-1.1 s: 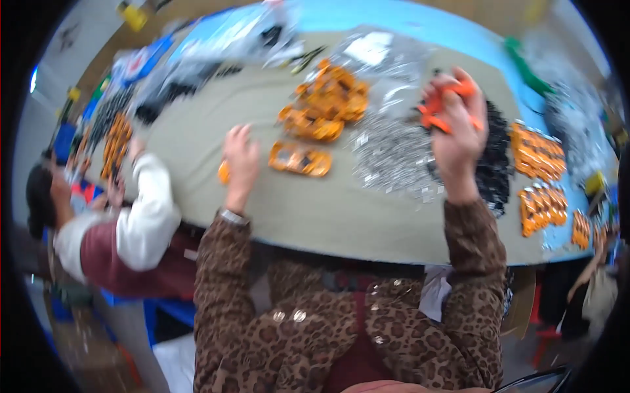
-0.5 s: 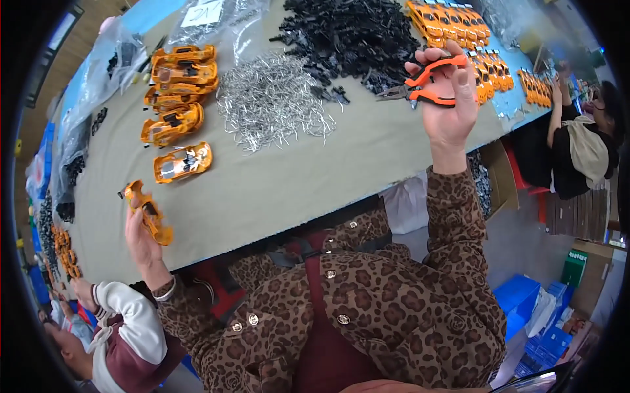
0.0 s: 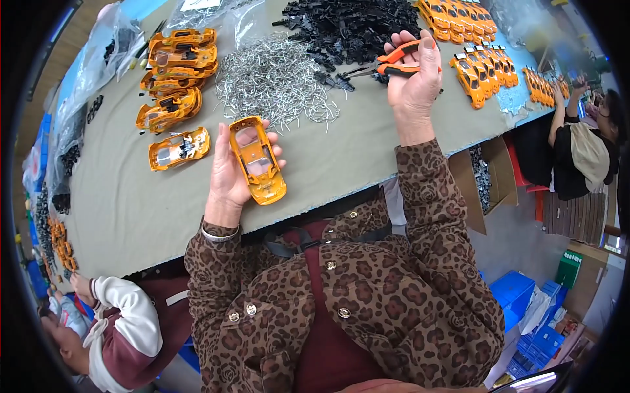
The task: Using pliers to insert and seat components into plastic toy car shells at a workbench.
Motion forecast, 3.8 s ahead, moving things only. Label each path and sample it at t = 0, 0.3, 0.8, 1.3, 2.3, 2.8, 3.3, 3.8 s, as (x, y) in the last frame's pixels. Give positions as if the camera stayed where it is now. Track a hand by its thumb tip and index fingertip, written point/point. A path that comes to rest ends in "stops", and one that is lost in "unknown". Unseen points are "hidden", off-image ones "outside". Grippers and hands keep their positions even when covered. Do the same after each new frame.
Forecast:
orange toy car shell: (257, 160) (255, 160) (259, 155) (262, 149) (267, 153) stops
orange-handled pliers: (391, 65) (384, 65) (382, 69) (386, 67) (311, 120) (268, 138) (247, 145) (265, 121)
small black plastic part: (342, 83) (342, 83) (352, 94) (361, 91) (264, 154) (261, 160) (263, 162) (271, 161)
left hand: (219, 125)/(266, 122) (217, 122)/(266, 120) (222, 118)/(267, 117) (228, 114)/(268, 117) (233, 111)/(274, 111) (232, 114)/(271, 111) (219, 120)/(257, 113) (229, 120)/(269, 109)
right hand: (431, 42)/(421, 33) (416, 38)/(410, 34) (404, 39)/(401, 26) (401, 39)/(402, 27) (361, 85)/(338, 51) (283, 119)/(261, 79) (267, 135)/(240, 114) (250, 77)/(243, 62)

